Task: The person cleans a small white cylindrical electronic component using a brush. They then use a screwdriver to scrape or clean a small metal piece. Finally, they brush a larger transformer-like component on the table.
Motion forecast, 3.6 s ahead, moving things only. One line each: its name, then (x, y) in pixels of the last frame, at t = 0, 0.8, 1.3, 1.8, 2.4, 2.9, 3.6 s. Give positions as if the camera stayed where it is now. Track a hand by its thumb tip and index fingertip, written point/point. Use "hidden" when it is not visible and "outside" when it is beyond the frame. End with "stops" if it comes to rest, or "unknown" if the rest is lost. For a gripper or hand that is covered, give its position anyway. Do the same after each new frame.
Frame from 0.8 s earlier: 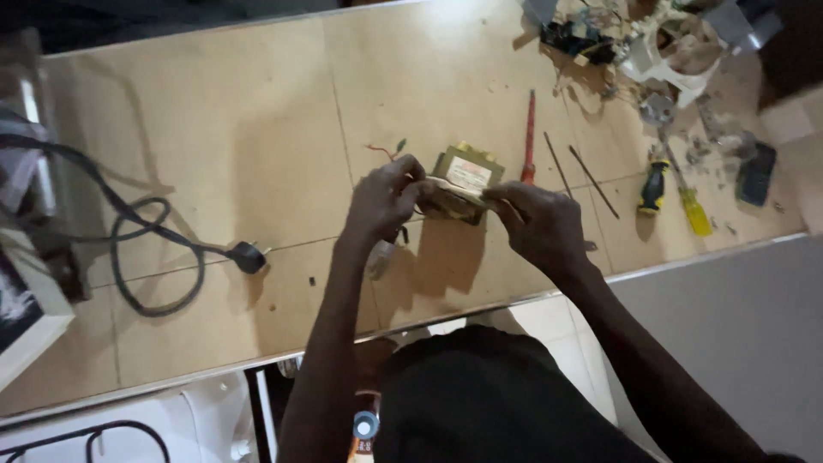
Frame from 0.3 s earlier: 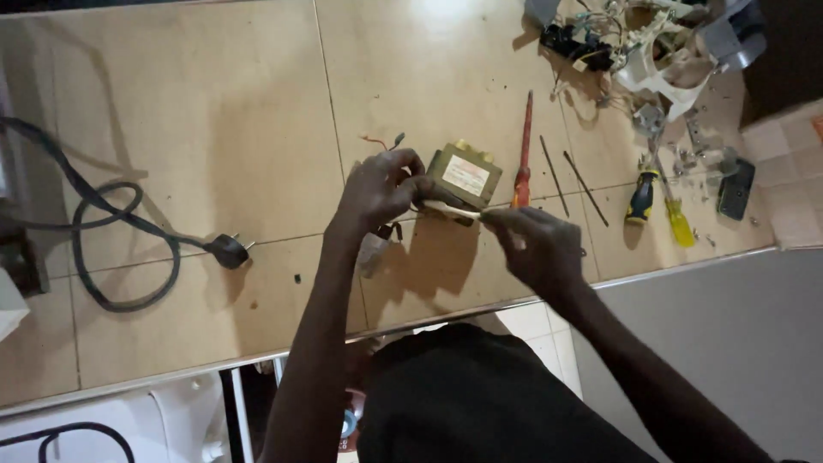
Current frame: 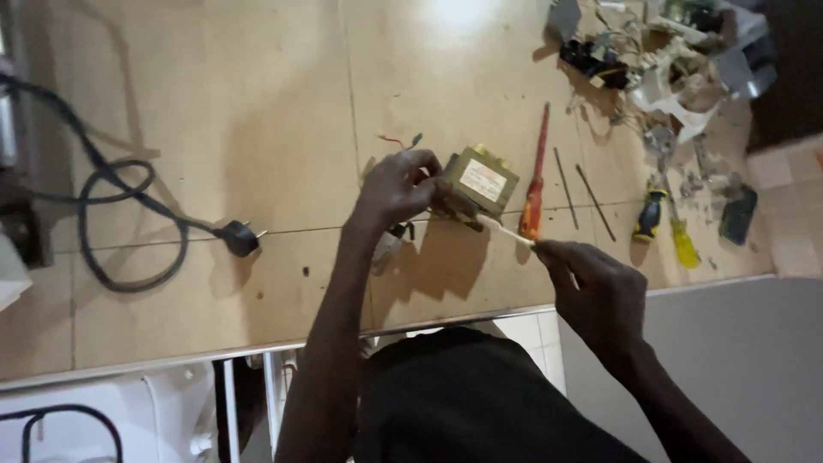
metal transformer with white label: (475, 188) (474, 188) (479, 190) (477, 199) (495, 191) (518, 179) (543, 177)
white and green toothbrush: (521, 239) (518, 122) (514, 130) (522, 150) (524, 164) (543, 168) (585, 166)
white cylindrical capacitor: (388, 247) (388, 247) (388, 247) (387, 174) (419, 155) (448, 142) (458, 140)
left hand: (434, 181)/(439, 181) (484, 270)/(445, 227) (512, 217)/(446, 178) (515, 231)/(445, 161) (528, 215)/(483, 140) (559, 196)/(528, 125) (559, 216)/(551, 127)
right hand: (543, 252)/(538, 249) (514, 151)/(520, 160) (510, 145)/(499, 149) (512, 163)/(499, 196) (521, 183)/(519, 210) (535, 185)/(530, 213) (573, 169)/(552, 199)

